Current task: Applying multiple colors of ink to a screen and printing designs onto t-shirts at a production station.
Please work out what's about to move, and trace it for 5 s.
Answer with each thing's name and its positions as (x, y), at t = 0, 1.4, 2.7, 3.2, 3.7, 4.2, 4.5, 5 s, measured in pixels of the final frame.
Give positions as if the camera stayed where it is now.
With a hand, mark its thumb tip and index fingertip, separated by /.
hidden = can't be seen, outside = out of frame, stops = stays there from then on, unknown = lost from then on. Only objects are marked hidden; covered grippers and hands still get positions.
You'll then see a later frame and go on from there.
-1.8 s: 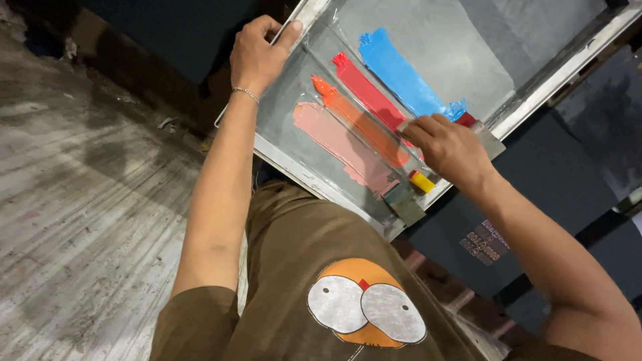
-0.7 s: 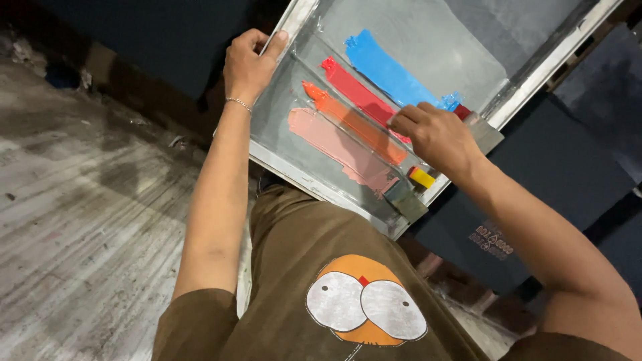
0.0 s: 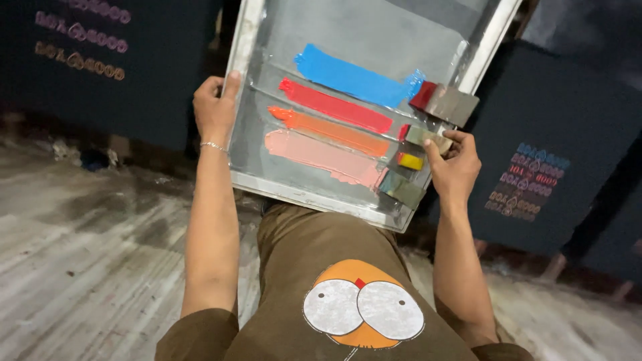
small yellow squeegee: (409, 161) (282, 121) (369, 149) (291, 123) (352, 137) (312, 133) (299, 126) (355, 146)
left hand: (237, 76)/(233, 89) (230, 73)/(227, 94) (236, 70)/(222, 75) (233, 73)/(228, 95) (235, 73)/(231, 91) (234, 72)/(228, 95) stops
right hand: (429, 142)/(444, 132) (295, 111)/(285, 116) (385, 142)/(370, 150) (301, 114)/(300, 123) (376, 128)/(360, 139) (326, 122)/(319, 134) (308, 116)/(308, 127) (369, 144)/(362, 149)

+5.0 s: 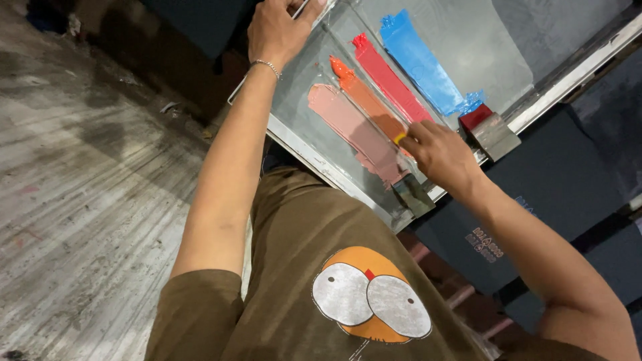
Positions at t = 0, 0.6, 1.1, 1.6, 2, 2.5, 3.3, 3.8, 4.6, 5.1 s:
small yellow squeegee: (400, 138) (351, 86) (410, 141) (443, 175) (446, 178) (448, 171) stops
gray-green squeegee: (413, 196) (413, 196) (413, 196) (413, 196) (413, 196) (415, 196) (329, 110) (388, 166) (356, 133) (409, 181)
left hand: outside/(298, 25) outside/(297, 23) outside/(293, 27) (318, 2)/(295, 26) (311, 1)/(297, 20) outside/(302, 18) (327, 3)/(300, 27) (330, 2)/(303, 6) outside/(304, 22) (332, 1)/(312, 18)
right hand: (414, 143)/(405, 145) (373, 79)/(361, 90) (434, 145)/(411, 144) (442, 181)/(445, 169) (446, 187)/(456, 185) (414, 206)/(438, 209) (353, 107)/(335, 113) (409, 166)/(392, 166) (367, 129)/(365, 139) (424, 197)/(414, 179)

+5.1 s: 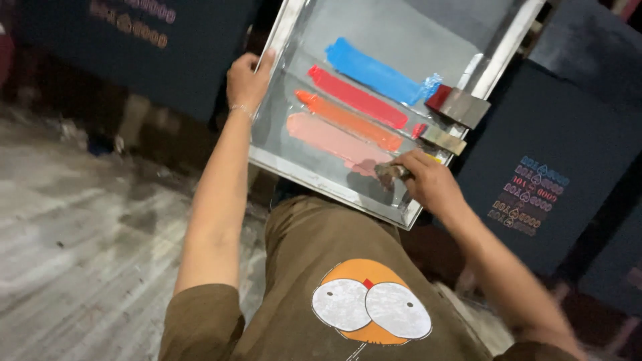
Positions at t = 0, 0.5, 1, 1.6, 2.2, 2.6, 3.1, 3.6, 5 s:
metal-framed printing screen: (396, 65) (386, 58) (387, 36) (394, 25) (381, 31) (378, 31) (386, 39) (385, 31) (367, 52)
gray-green squeegee: (394, 172) (411, 182) (416, 174) (416, 169) (413, 174) (407, 177) (407, 187) (405, 178) (284, 123)
left hand: (273, 51)/(266, 69) (260, 59)/(256, 82) (246, 56)/(245, 72) (253, 47)/(245, 82) (239, 56)/(232, 76) (239, 48)/(233, 77) (250, 55)/(245, 80) (260, 55)/(245, 65) (252, 43)/(249, 58)
right hand: (411, 182)/(394, 168) (413, 186)/(423, 184) (423, 171)/(426, 168) (424, 166)/(431, 166) (417, 169)/(434, 162) (412, 173)/(432, 168) (416, 186)/(426, 177) (407, 175)/(426, 168) (283, 114)/(275, 120)

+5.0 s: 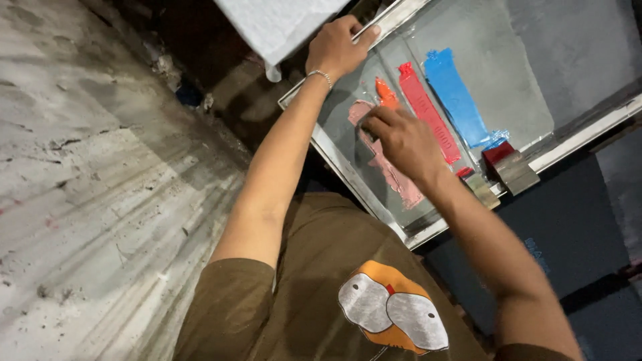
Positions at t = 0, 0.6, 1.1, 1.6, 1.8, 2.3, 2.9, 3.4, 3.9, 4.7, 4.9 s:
small yellow squeegee: (451, 202) (451, 202) (451, 202) (451, 202) (451, 202) (451, 202) (451, 202) (447, 197) (431, 158) (393, 110) (404, 126)
gray-green squeegee: (369, 128) (405, 176) (384, 148) (392, 159) (407, 180) (433, 204) (435, 213) stops
left hand: (375, 29)/(358, 38) (377, 31)/(358, 34) (375, 28)/(356, 28) (375, 31)/(357, 33) (374, 32)/(356, 37) (349, 98)/(318, 124) (358, 56)/(365, 53) (361, 62)/(365, 47) (351, 56)/(350, 34) (356, 58)/(351, 39) (357, 57)/(353, 37)
right hand: (379, 123)/(368, 126) (419, 176)/(400, 169) (400, 149)/(383, 140) (415, 159)/(393, 158) (422, 182)/(412, 185) (429, 213)/(432, 199) (453, 218)/(471, 222) (458, 205)/(470, 199) (441, 156)/(451, 148) (403, 106)/(395, 113) (422, 128)/(411, 132)

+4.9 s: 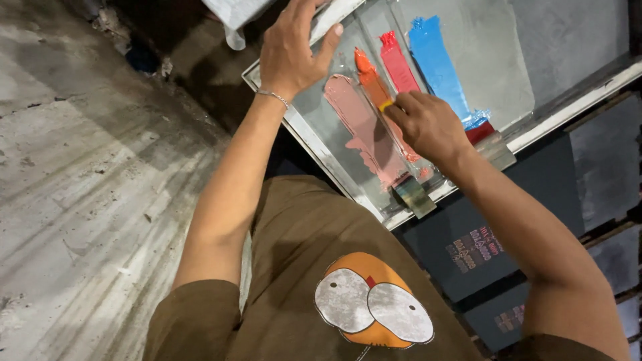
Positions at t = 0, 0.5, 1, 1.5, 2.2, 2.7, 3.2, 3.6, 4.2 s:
small yellow squeegee: (386, 104) (418, 157) (378, 93) (421, 154) (398, 123) (396, 116) (401, 121) (433, 165) (443, 185)
left hand: (337, 25)/outside (341, 27)/outside (335, 29)/outside (343, 30)/outside (341, 34)/outside (344, 35)/outside (348, 37)/outside (353, 41)/(343, 4) (360, 38)/(347, 2)
right hand: (406, 108)/(395, 113) (427, 161)/(418, 155) (395, 89)/(384, 95) (430, 162)/(419, 155) (418, 124)/(406, 131) (414, 112)/(396, 119) (421, 124)/(403, 126) (439, 168)/(436, 165) (449, 193)/(452, 195)

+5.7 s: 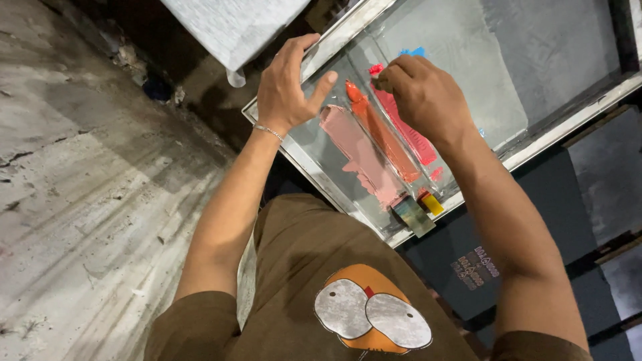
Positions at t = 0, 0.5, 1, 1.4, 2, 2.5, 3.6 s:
narrow tan squeegee with red blade: (382, 83) (404, 121) (405, 121) (398, 114) (435, 156) (388, 93) (446, 186)
right hand: (389, 76)/(386, 83) (413, 126)/(404, 123) (426, 128)/(406, 119) (422, 116)/(404, 116) (449, 164)/(436, 160) (412, 99)/(395, 101) (459, 196)/(468, 200)

